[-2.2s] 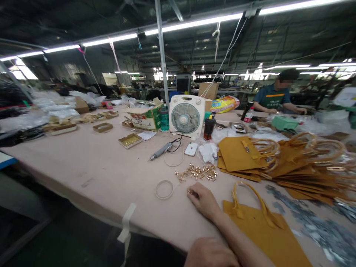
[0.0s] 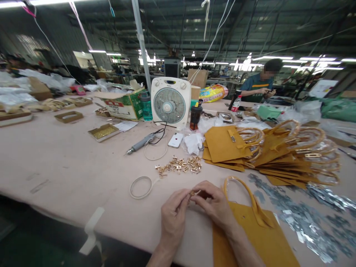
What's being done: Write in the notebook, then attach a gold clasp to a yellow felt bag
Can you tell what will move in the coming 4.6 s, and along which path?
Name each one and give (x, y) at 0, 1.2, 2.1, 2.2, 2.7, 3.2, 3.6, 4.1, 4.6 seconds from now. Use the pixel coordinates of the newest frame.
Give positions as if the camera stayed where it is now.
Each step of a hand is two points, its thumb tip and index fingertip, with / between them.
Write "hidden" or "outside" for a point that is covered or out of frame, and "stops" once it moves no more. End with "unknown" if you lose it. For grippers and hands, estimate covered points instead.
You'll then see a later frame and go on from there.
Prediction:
yellow felt bag panel with handle: (253, 239) (253, 239) (253, 239) (253, 239) (253, 239) (253, 239) (253, 239) (258, 258) (259, 254)
gold twist clasp: (194, 193) (191, 195) (194, 199) (195, 197) (200, 195) (201, 196) (270, 201) (272, 219) (270, 218)
left hand: (189, 198)/(192, 192) (188, 197)/(191, 191) (191, 203)/(196, 195) (192, 203)/(196, 195) (192, 202)/(189, 192) (198, 200)/(190, 189) (201, 201)/(194, 189) (250, 219)/(234, 199) (253, 216)/(254, 213)
right hand: (192, 197)/(193, 193) (196, 196)/(193, 196) (197, 191)/(196, 199) (200, 190)/(196, 196) (200, 203)/(195, 197) (210, 202)/(202, 196) (273, 206)/(261, 199) (276, 220)/(267, 213) (276, 219)/(268, 212)

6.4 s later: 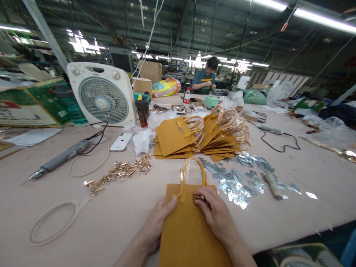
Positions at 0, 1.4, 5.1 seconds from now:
yellow felt bag panel with handle: (190, 228) (209, 231) hidden
left hand: (179, 198)/(186, 196) (187, 200)/(190, 200) unknown

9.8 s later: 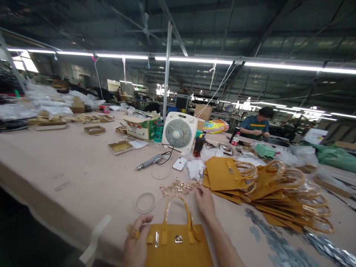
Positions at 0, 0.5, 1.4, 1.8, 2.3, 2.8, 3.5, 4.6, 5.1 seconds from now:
yellow felt bag panel with handle: (178, 251) outside outside outside outside outside outside outside outside
gold strap loop fitting: (197, 188) (201, 189) (201, 227) (197, 243) (208, 234) (203, 231) (201, 230) hidden hidden
left hand: (148, 226)/(149, 220) (154, 223)/(151, 219) (194, 229)/(195, 228) (201, 223)/(202, 224) (213, 216)/(211, 213) (204, 250)/(189, 223) (204, 243)/(190, 223) (200, 195)/(205, 205) unknown
right hand: (196, 190)/(195, 190) (202, 189)/(202, 191) (206, 231)/(203, 228) (201, 245)/(197, 246) (206, 234)/(205, 229) (203, 232)/(202, 229) (201, 233)/(199, 229) (221, 223)/(199, 231) (232, 226)/(210, 224)

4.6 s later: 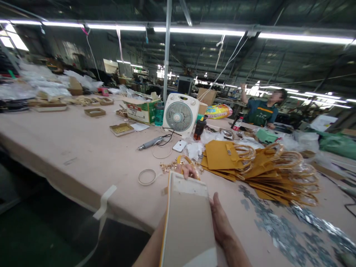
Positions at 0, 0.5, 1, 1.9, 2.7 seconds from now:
yellow felt bag panel with handle: (189, 226) (196, 232) (202, 232) (208, 234) (204, 238)
right hand: (214, 192)/(194, 198) (224, 194)/(204, 193) (223, 196)/(225, 186) (225, 203)/(226, 196) (204, 202)/(200, 198)

